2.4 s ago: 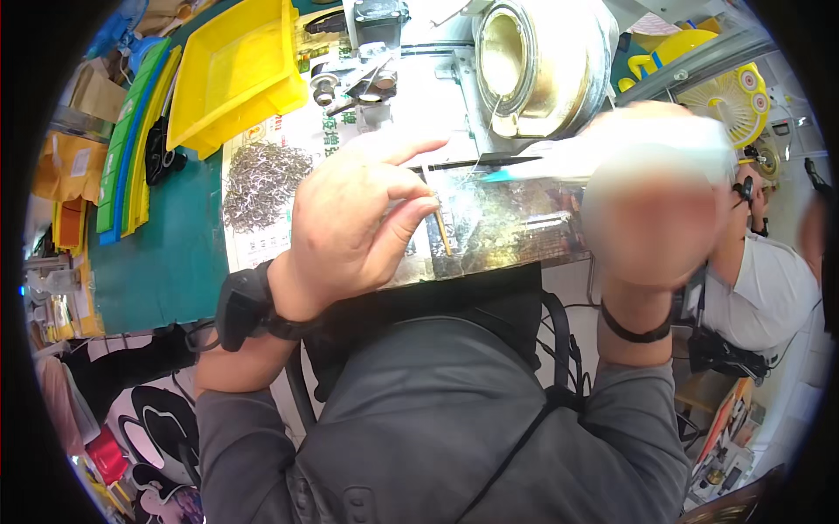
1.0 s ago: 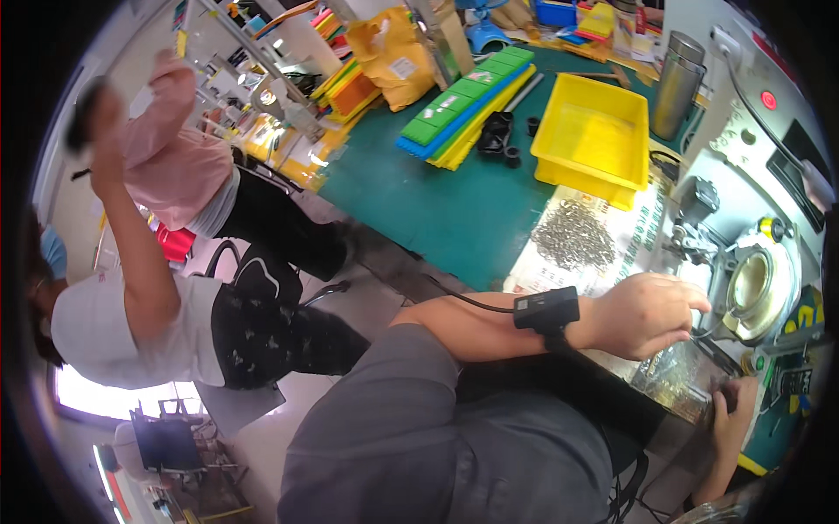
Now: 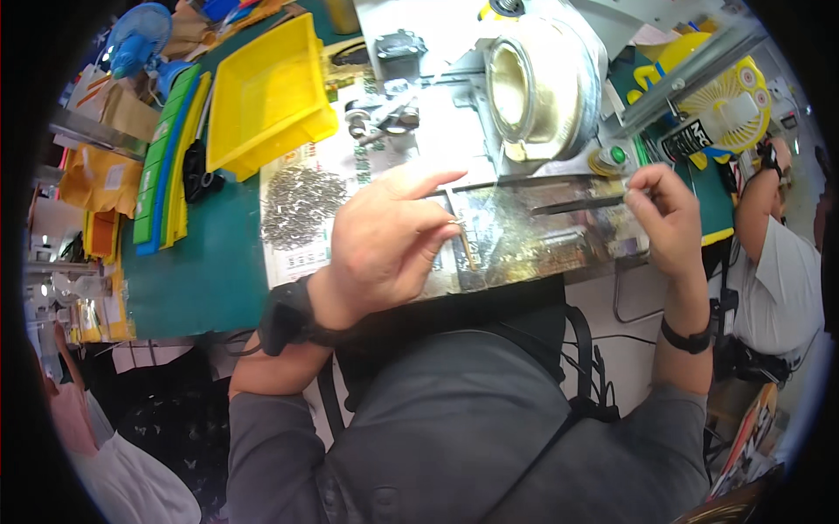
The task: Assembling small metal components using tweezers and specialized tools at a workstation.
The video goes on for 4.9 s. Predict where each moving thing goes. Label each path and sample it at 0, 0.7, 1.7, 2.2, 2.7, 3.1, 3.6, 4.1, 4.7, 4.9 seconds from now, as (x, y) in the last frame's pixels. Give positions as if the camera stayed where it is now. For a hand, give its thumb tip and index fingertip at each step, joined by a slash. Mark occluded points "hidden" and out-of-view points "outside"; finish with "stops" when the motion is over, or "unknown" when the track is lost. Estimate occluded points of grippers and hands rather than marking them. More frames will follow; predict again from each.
black utility knife: (581, 204) (592, 221) (597, 216) stops
small metal hook with thin line: hidden (466, 226) hidden hidden (436, 124) (447, 131) (453, 140) (434, 132) (451, 149) (451, 146)
left hand: (450, 226)/(447, 216) (456, 231)/(449, 223) (463, 244)/(458, 236) (379, 222)/(374, 218) (436, 135)/(418, 125) (440, 140)/(427, 124) (439, 152)/(441, 134) (424, 146)/(405, 147) (443, 161)/(432, 156) (440, 161)/(421, 150)
right hand: (626, 197)/(625, 190) (620, 245)/(595, 195) (648, 200)/(633, 183) (744, 141)/(724, 123) (572, 212)/(578, 171) (465, 152)/(449, 134) (462, 156)/(449, 148) (553, 174)/(557, 174) (474, 163)/(486, 147) (480, 151)/(489, 139)

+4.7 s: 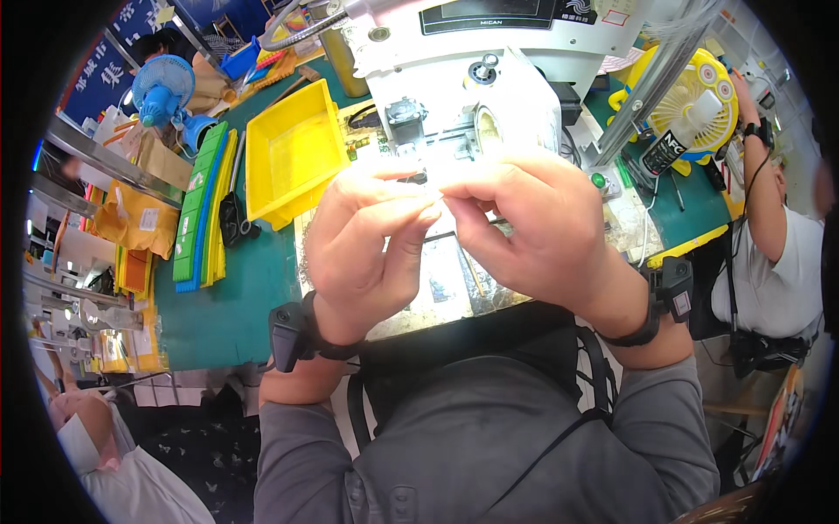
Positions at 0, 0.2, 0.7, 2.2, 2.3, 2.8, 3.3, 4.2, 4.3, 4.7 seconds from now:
small metal hook with thin line: (439, 196) (439, 194) (430, 198) hidden hidden (439, 233) hidden hidden hidden hidden
left hand: (436, 206)/(427, 203) (434, 206)/(419, 200) (424, 207)/(410, 203) (416, 226)/(413, 224) (420, 220)/(416, 218) (431, 229)/(426, 223) (441, 262)/(427, 227) (444, 259)/(449, 235) (483, 280)/(498, 238) (511, 318)/(542, 307)
right hand: (457, 205)/(461, 193) (460, 196)/(463, 187) (478, 196)/(479, 181) (726, 124)/(724, 121) (731, 145)/(733, 137) (473, 242)/(464, 218) (612, 118)/(598, 112) (666, 117)/(650, 123) (558, 249)/(549, 249) (642, 256)/(612, 215)

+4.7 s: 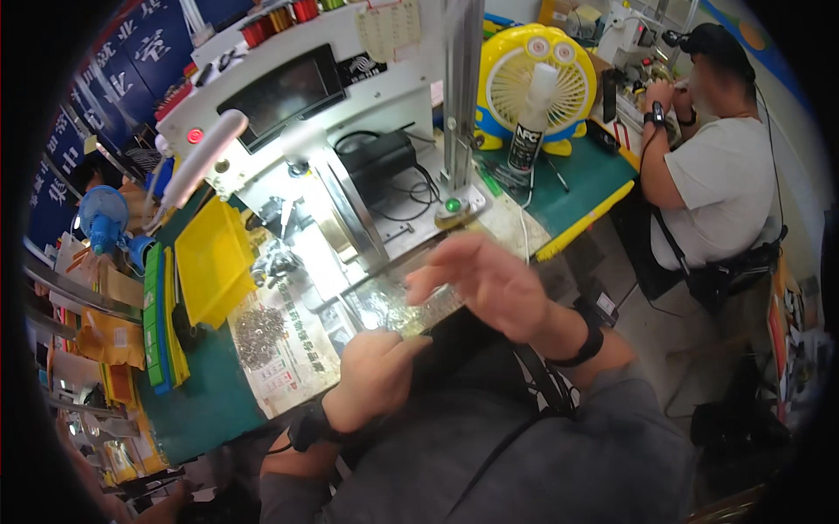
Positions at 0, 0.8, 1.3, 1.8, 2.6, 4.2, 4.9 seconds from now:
left hand: (404, 357)/(424, 340) (375, 367)/(392, 357) (287, 392)/(299, 387) (346, 306)/(346, 280) (339, 220)/(352, 214) (273, 377)/(271, 377) (284, 376)/(283, 378)
right hand: (470, 271)/(434, 245) (482, 167)/(477, 173) (451, 215)/(453, 200) (424, 159)/(417, 165) (360, 193)/(360, 197) (315, 363)/(308, 351) (327, 365)/(313, 348)

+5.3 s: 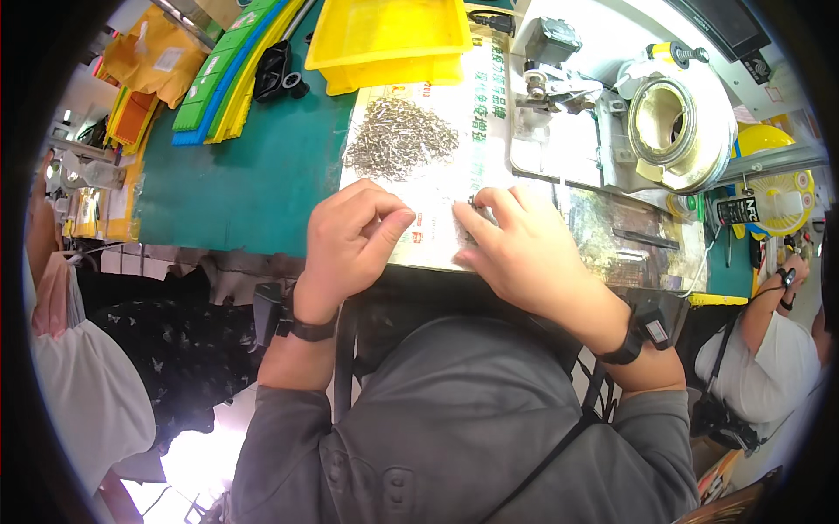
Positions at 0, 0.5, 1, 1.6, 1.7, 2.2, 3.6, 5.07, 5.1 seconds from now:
small metal hook: hidden (456, 210) (459, 218) (465, 200) (495, 193) (524, 175) hidden hidden hidden
left hand: (407, 214)/(400, 216) (401, 211)/(394, 214) (416, 220)/(413, 215) (446, 204)/(446, 194) (431, 196)/(430, 187) (517, 177)/(506, 170) (510, 114)/(494, 111) (464, 85)/(472, 78) (461, 87)/(468, 79)
right hand: (467, 250)/(470, 214) (469, 223)/(478, 213) (476, 219)/(478, 214) (480, 204)/(487, 203) (502, 196)/(504, 191) (534, 186)/(534, 176) (565, 107)/(571, 78) (727, 164)/(714, 156) (726, 162)/(715, 156)

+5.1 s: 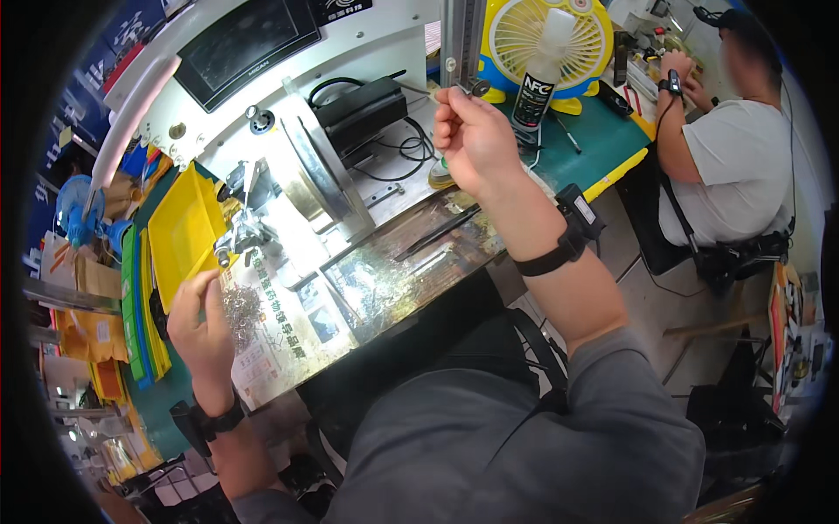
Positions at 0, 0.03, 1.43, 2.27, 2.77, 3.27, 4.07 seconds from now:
left hand: (210, 284)/(211, 275) (210, 285)/(211, 277) (258, 252)/(256, 257) (206, 278)/(208, 277) (249, 203)/(256, 193) (336, 372)/(339, 358) (259, 203)/(266, 198)
right hand: (455, 89)/(438, 99) (453, 88)/(438, 97) (261, 230)/(258, 220) (273, 227)/(277, 236) (267, 203)/(267, 215) (342, 325)/(340, 336) (264, 194)/(264, 207)

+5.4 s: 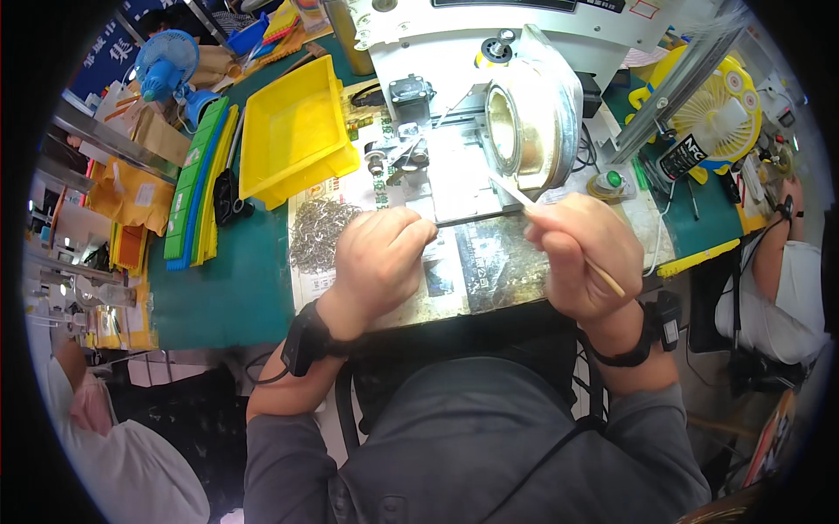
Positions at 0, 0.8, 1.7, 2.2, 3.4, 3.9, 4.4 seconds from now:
thin wooden stick: (553, 229) (468, 252) stops
left hand: (422, 236)/(429, 234) (417, 241)/(424, 236) (332, 204)/(327, 207) (376, 210)/(375, 202) (401, 203)/(393, 189) (388, 209)/(390, 194) (380, 213)/(384, 201)
right hand: (533, 231)/(534, 210) (493, 266)/(496, 239) (587, 195)/(603, 170) (587, 194)/(598, 174) unknown

